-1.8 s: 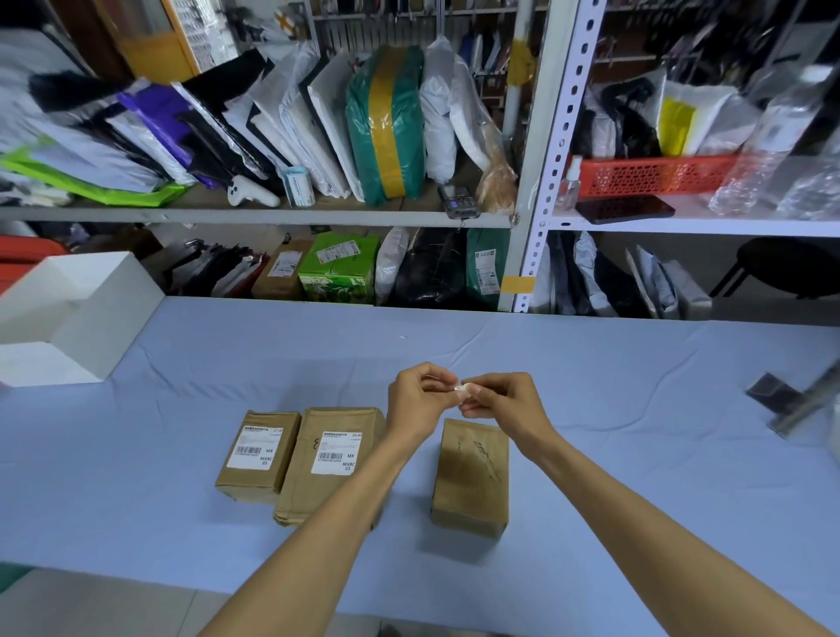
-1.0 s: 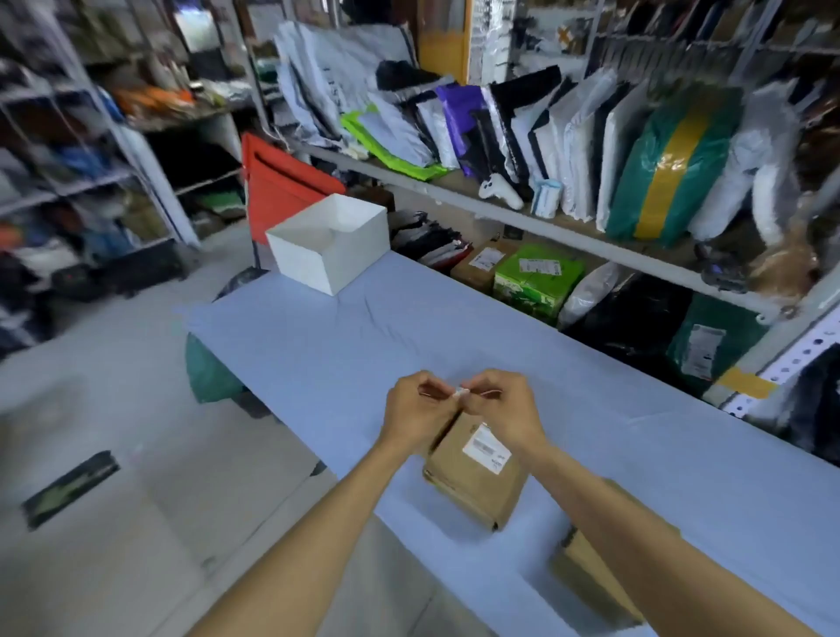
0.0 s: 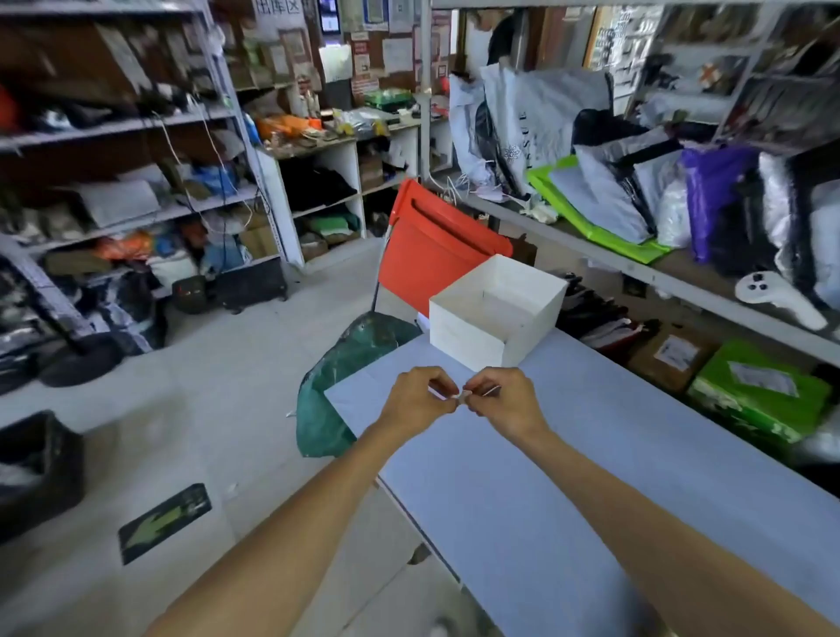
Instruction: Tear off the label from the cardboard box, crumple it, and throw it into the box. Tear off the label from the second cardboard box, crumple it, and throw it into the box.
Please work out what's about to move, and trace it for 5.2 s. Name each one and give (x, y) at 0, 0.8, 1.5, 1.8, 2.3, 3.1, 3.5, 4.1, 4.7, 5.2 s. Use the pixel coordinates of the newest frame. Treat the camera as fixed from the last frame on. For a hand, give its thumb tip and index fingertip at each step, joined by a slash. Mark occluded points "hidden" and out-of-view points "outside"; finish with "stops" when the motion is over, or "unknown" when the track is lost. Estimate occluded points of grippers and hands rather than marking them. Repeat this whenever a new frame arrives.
left hand: (460, 403)/(454, 397) (466, 284)/(466, 281) (518, 332)/(519, 337) (641, 408)/(645, 414) outside outside outside outside outside outside
right hand: (465, 398)/(465, 396) (489, 287)/(497, 277) (540, 342)/(552, 332) (674, 441)/(692, 428) outside outside outside outside outside outside

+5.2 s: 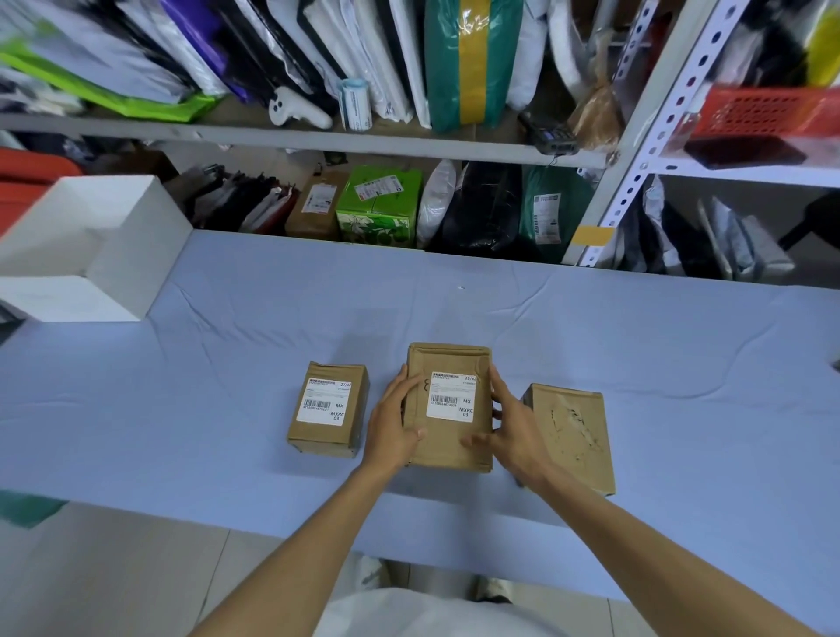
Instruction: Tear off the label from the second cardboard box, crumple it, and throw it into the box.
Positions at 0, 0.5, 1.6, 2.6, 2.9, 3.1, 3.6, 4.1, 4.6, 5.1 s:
left hand: (422, 436)/(427, 373) (431, 435)/(421, 369) (424, 438)/(430, 375) (424, 436)/(429, 373) (421, 436)/(434, 377) (421, 436)/(429, 375) (421, 437)/(443, 399) (422, 435)/(429, 374) stops

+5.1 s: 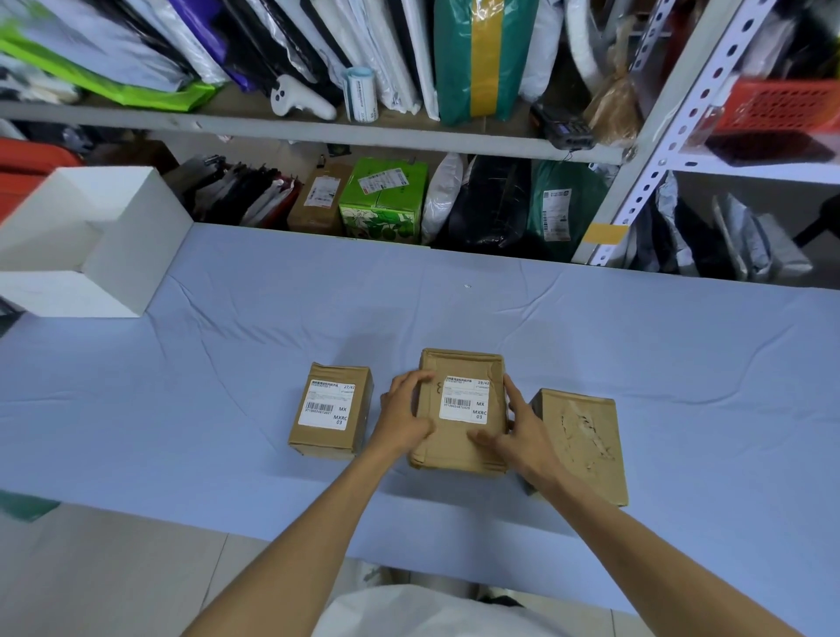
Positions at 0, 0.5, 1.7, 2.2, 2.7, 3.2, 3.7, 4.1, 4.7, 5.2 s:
left hand: (431, 428)/(438, 377) (448, 385)/(440, 377) (437, 399)/(437, 377) (431, 408)/(450, 393) (434, 409)/(443, 380) (440, 404)/(434, 386) (429, 388)/(434, 390) (432, 409)/(440, 388) (429, 407)/(444, 383) (433, 414)/(448, 383)

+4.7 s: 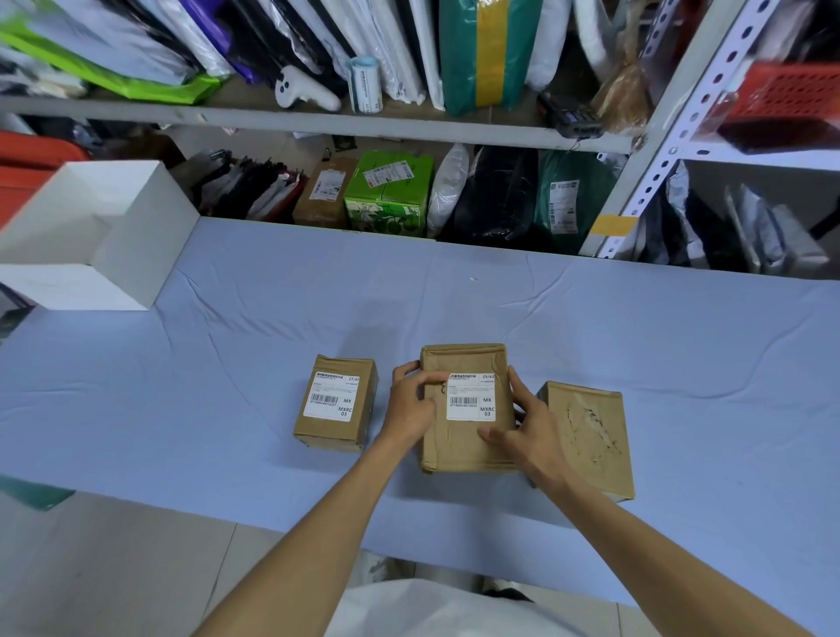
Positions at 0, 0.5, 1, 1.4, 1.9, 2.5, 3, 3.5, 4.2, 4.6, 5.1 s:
left hand: (433, 399)/(448, 375) (437, 407)/(452, 375) (447, 412)/(453, 373) (449, 410)/(463, 389) (450, 413)/(453, 371) (451, 377)/(448, 374) (443, 371)/(446, 375) (457, 390)/(456, 380) (439, 418)/(424, 363) (438, 405)/(436, 360) (449, 385)/(444, 372)
right hand: (486, 432)/(509, 368) (486, 433)/(508, 369) (483, 434)/(506, 368) (483, 435)/(506, 369) (483, 431)/(506, 369) (483, 432)/(506, 369) (481, 434)/(508, 370) (484, 432)/(515, 369) (483, 424)/(496, 370) (486, 428)/(492, 376) (484, 430)/(498, 373)

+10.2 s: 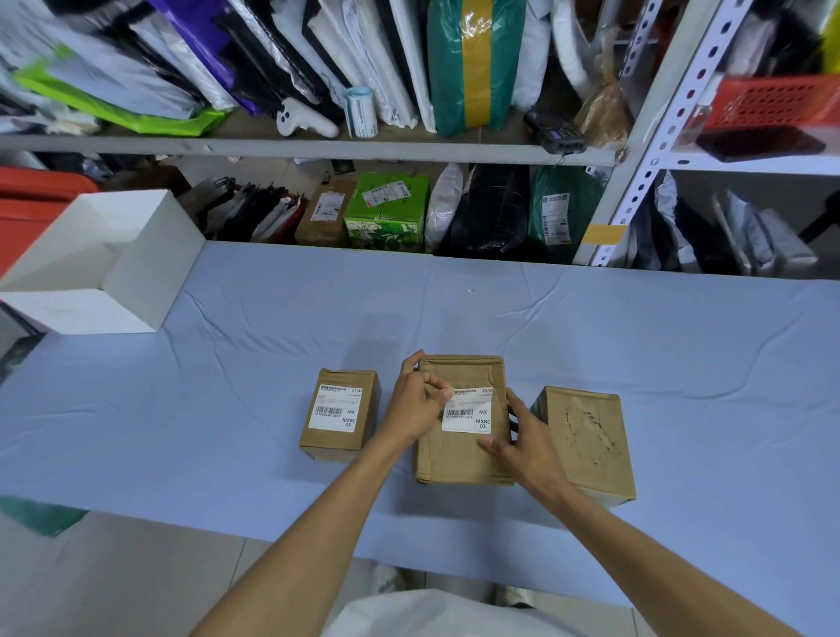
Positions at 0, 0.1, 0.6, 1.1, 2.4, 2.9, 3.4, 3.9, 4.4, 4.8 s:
white barcode label: (467, 410) (468, 410) (466, 411) (462, 410) (467, 408) (463, 406) (464, 408) (467, 393) (390, 330) (395, 336)
left hand: (450, 389)/(451, 391) (449, 389)/(451, 392) (447, 389)/(447, 392) (442, 406)/(438, 381) (447, 387)/(444, 390) (448, 380)/(443, 385) (447, 382)/(443, 388) (445, 371)/(445, 378) (439, 417)/(401, 350) (438, 432)/(401, 359)
right hand: (480, 444)/(495, 388) (479, 442)/(497, 388) (479, 441)/(497, 386) (479, 441)/(495, 385) (484, 440)/(495, 384) (478, 436)/(492, 382) (478, 437)/(497, 383) (481, 436)/(495, 383) (488, 435)/(507, 386) (458, 457)/(505, 379)

